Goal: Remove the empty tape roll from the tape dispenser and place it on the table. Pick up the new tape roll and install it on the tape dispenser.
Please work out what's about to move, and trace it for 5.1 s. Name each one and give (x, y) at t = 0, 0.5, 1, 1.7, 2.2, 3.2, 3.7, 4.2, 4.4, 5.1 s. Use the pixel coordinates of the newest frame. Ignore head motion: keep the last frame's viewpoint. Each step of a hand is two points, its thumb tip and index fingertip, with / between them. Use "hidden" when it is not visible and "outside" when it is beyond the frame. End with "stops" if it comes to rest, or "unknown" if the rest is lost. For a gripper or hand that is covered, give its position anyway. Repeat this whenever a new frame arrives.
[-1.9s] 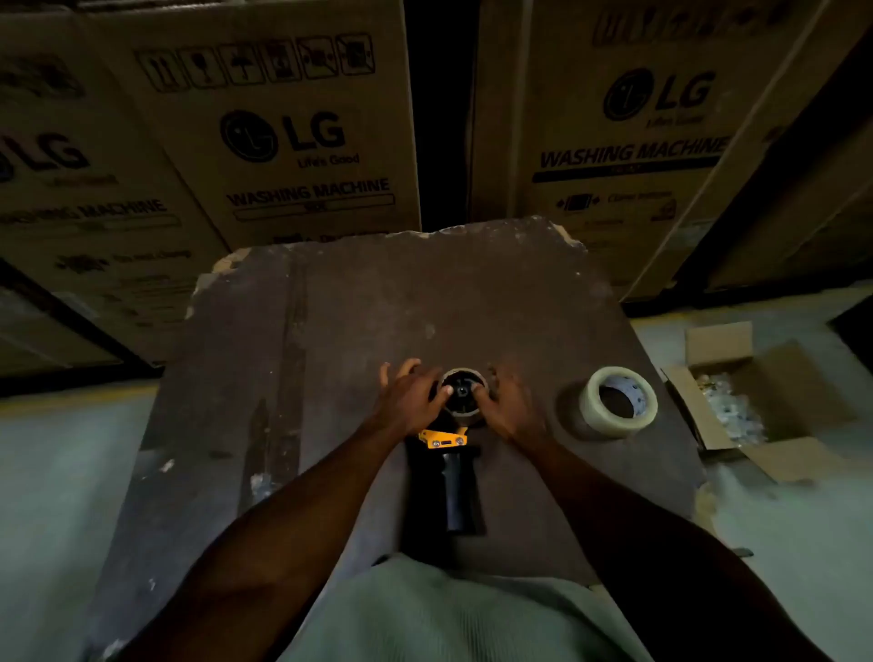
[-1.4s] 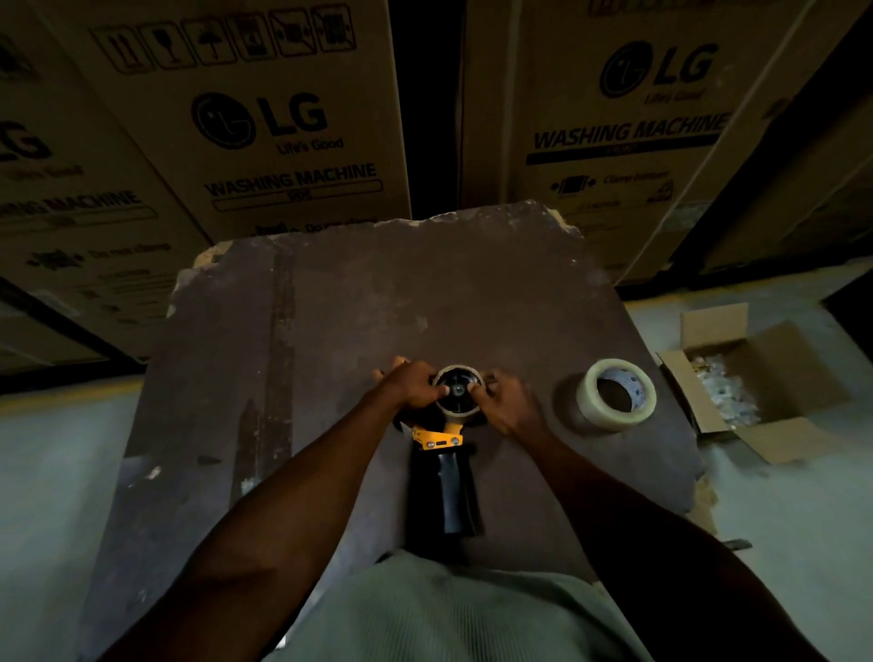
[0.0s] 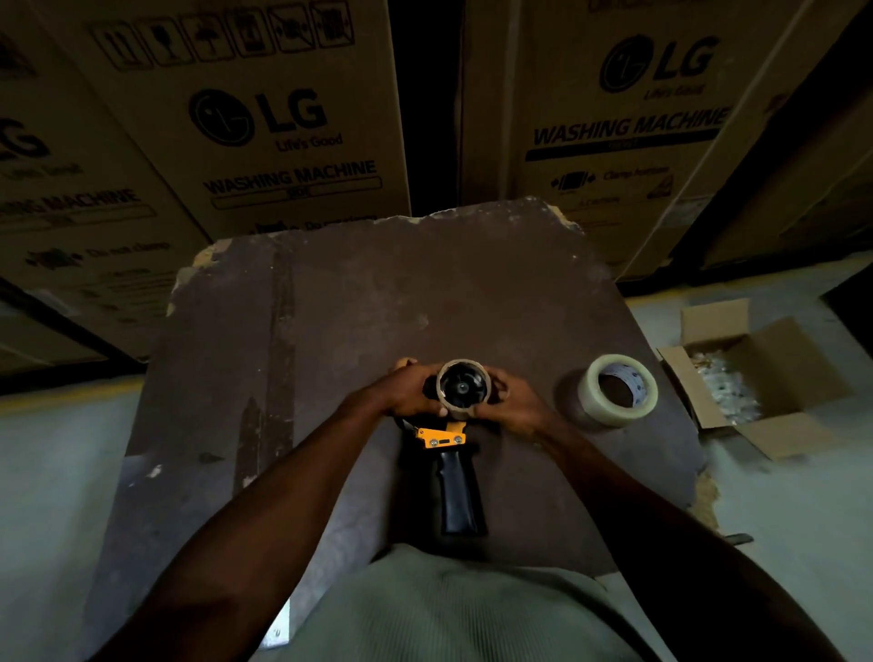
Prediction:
orange and black tape dispenser: (446, 437) (446, 437) (446, 437) (446, 437) (446, 437) (446, 437) (445, 438) (445, 430) (450, 413) (441, 238)
empty cardboard tape core: (464, 386) (464, 380) (464, 377) (482, 369) (544, 413) (637, 497) stops
left hand: (446, 414)/(452, 374) (453, 410)/(455, 362) (452, 402)/(458, 360) (467, 390)/(464, 342) (502, 424)/(492, 391) (447, 465)/(443, 440) (411, 469)/(405, 449) (402, 457)/(395, 439) (396, 434)/(390, 418) (360, 207)/(395, 223)
right hand: (467, 418)/(469, 377) (460, 407)/(456, 363) (463, 407)/(459, 361) (472, 397)/(477, 352) (532, 445)/(564, 386) (547, 501)/(584, 463) (448, 464)/(468, 491) (440, 470)/(440, 476) (442, 447)/(442, 459) (411, 302)/(414, 307)

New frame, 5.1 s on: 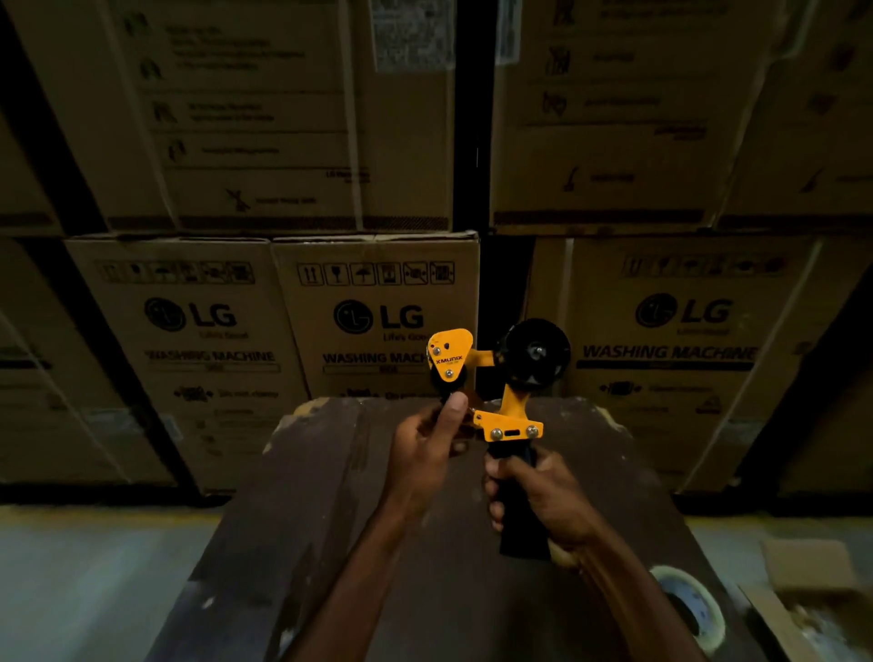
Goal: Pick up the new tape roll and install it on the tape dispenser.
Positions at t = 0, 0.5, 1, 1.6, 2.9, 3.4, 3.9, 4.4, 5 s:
orange and black tape dispenser: (507, 424) (516, 405) (519, 397) (515, 453) (491, 628) stops
full roll of clear tape: (686, 609) (686, 609) (686, 609) (686, 609) (686, 609) (686, 609) (674, 606) (634, 573) (560, 524)
left hand: (463, 400)/(480, 411) (467, 384)/(482, 390) (479, 406)/(490, 406) (454, 470)/(443, 445) (460, 612)/(456, 587) (556, 615)/(545, 575) (640, 605)/(618, 573) (624, 582)/(606, 559) (557, 520)/(563, 517)
right hand: (483, 466)/(484, 471) (493, 444)/(497, 450) (496, 437)/(498, 442) (494, 494)/(495, 501) (499, 646)/outside (586, 625)/(638, 595) (649, 630)/(665, 604) (642, 572)/(634, 570) (579, 535)/(585, 510)

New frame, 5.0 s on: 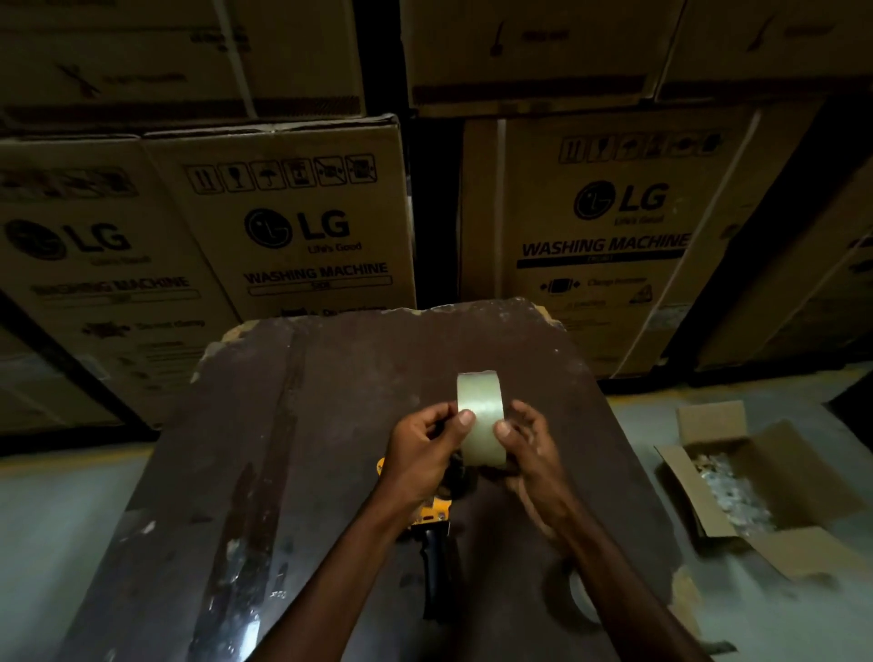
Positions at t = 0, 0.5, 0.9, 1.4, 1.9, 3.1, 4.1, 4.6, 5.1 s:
full roll of clear tape: (480, 418) (466, 414) (455, 421) (444, 426) (443, 430) (453, 439) (442, 452) stops
left hand: (469, 415)/(477, 412) (458, 395)/(433, 360) (446, 399)/(442, 370) (440, 386)/(443, 377) (428, 374)/(433, 381) (402, 401)/(415, 396) (392, 478)/(392, 479) (390, 500)/(389, 503) (415, 446)/(413, 432)
right hand: (490, 427)/(503, 403) (461, 428)/(470, 369) (447, 424)/(457, 366) (434, 423)/(442, 368) (429, 438)/(431, 381) (456, 471)/(433, 384) (448, 487)/(439, 405) (441, 496)/(432, 415) (441, 499)/(436, 418)

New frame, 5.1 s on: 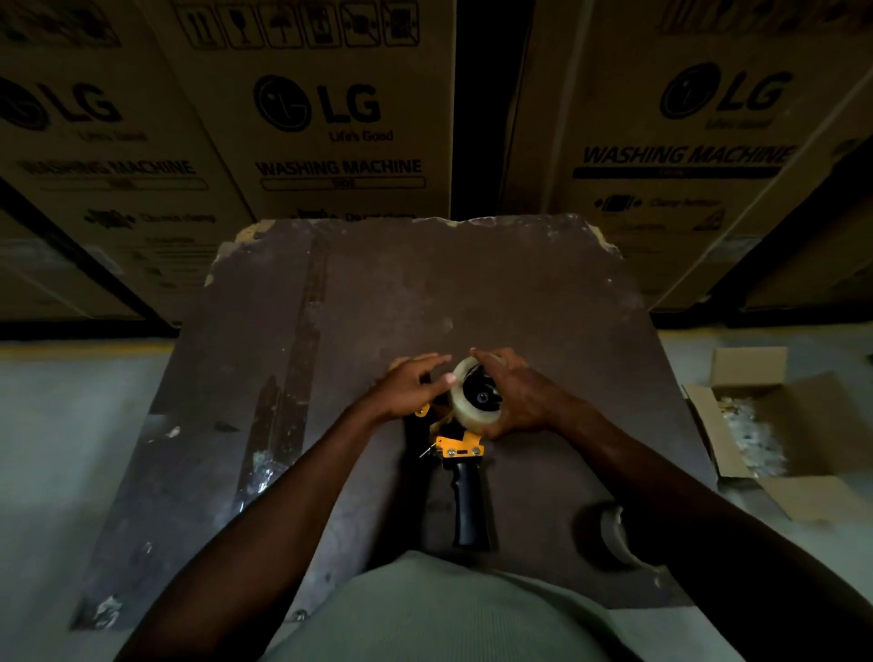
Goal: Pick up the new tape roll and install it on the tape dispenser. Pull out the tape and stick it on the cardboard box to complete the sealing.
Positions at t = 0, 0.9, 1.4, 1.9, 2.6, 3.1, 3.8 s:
left hand: (453, 379)/(450, 361) (451, 374)/(448, 371) (448, 376)/(441, 368) (455, 384)/(454, 376) (455, 388)/(456, 375) (443, 415)/(435, 417) (455, 430)/(450, 424)
right hand: (477, 434)/(475, 348) (498, 386)/(491, 390) (492, 377)/(490, 397) (497, 394)/(491, 395) (496, 397)/(501, 410) (505, 385)/(521, 375) (439, 480)/(440, 489)

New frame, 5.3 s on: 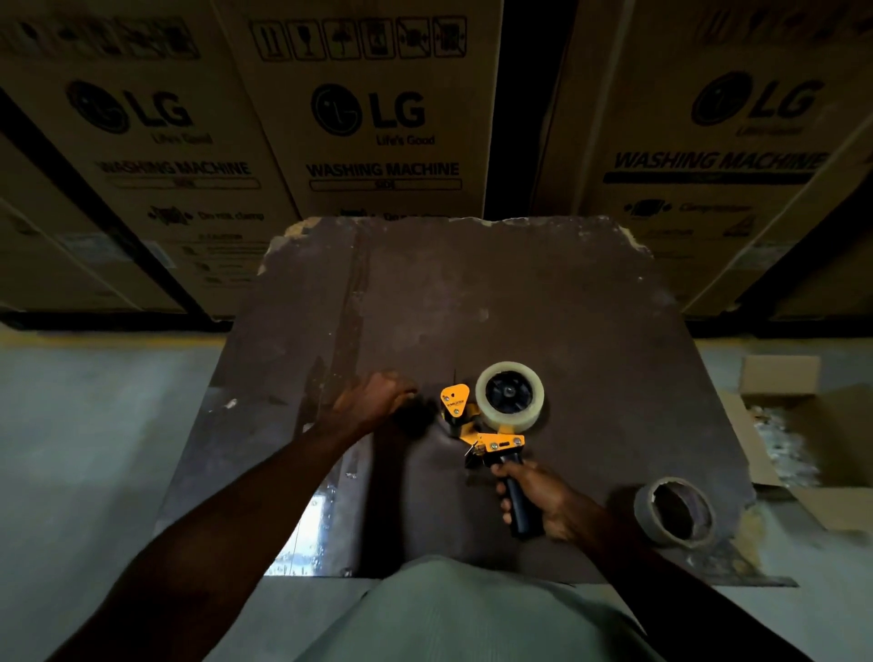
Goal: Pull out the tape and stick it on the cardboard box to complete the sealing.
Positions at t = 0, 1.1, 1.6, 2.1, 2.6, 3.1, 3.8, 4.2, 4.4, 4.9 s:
orange and black tape dispenser: (495, 441) (495, 439) (496, 439) (494, 437) (498, 440) (536, 479) (524, 510) (524, 509) (526, 509) (545, 543)
full roll of clear tape: (509, 396) (511, 395) (511, 390) (511, 390) (511, 394) (546, 425) (508, 462) (512, 459) (510, 459) (524, 488)
left hand: (411, 392)/(415, 389) (456, 390)/(447, 382) (454, 393)/(447, 385) (454, 393)/(446, 385) (436, 383)/(430, 395) (484, 403)/(482, 426) (480, 414)/(458, 417) (470, 458)/(484, 427) (481, 487)/(483, 432) (491, 504)/(496, 434)
right hand: (491, 475)/(496, 478) (491, 474)/(492, 478) (469, 447)/(469, 429) (485, 430)/(493, 427) (489, 474)/(490, 478) (532, 516)/(537, 523) (520, 542)/(545, 536) (516, 543)/(515, 547) (514, 538)/(523, 546) (535, 577)/(537, 569)

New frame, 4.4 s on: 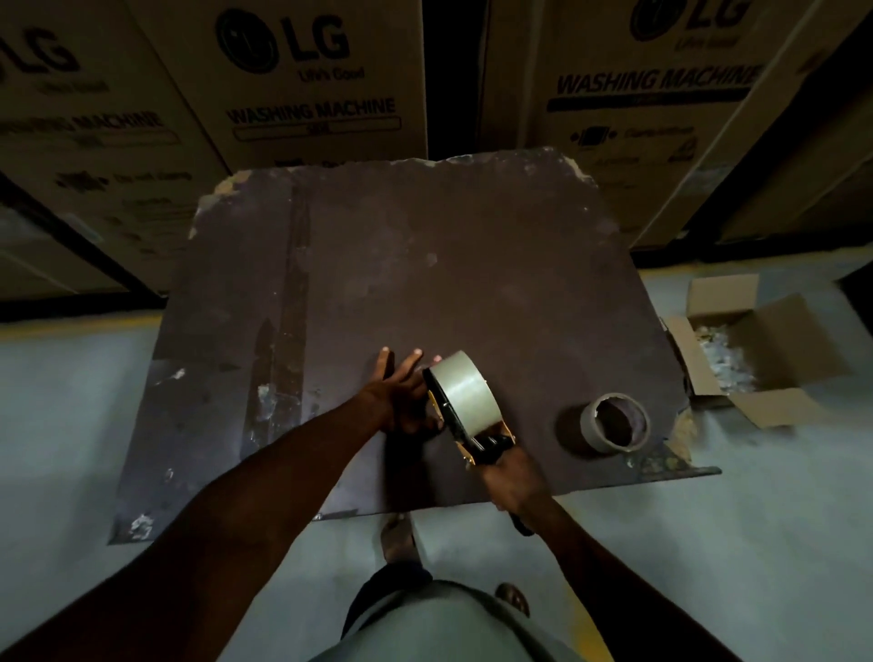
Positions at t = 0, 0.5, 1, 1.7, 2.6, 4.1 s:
orange and black tape dispenser: (480, 438) (499, 465) (543, 534) (566, 577) (561, 574) (576, 569)
full roll of clear tape: (464, 394) (478, 420) (520, 485) (541, 524) (539, 514) (596, 496)
left hand: (439, 424)/(438, 373) (448, 438)/(449, 373) (479, 496)/(491, 449) (473, 503)/(517, 472) (471, 497)/(518, 477) (481, 504)/(495, 468)
right hand: (471, 465)/(480, 471) (492, 496)/(494, 489) (529, 564)/(539, 551) (555, 609)/(563, 604) (551, 608)/(555, 609) (559, 609)/(554, 589)

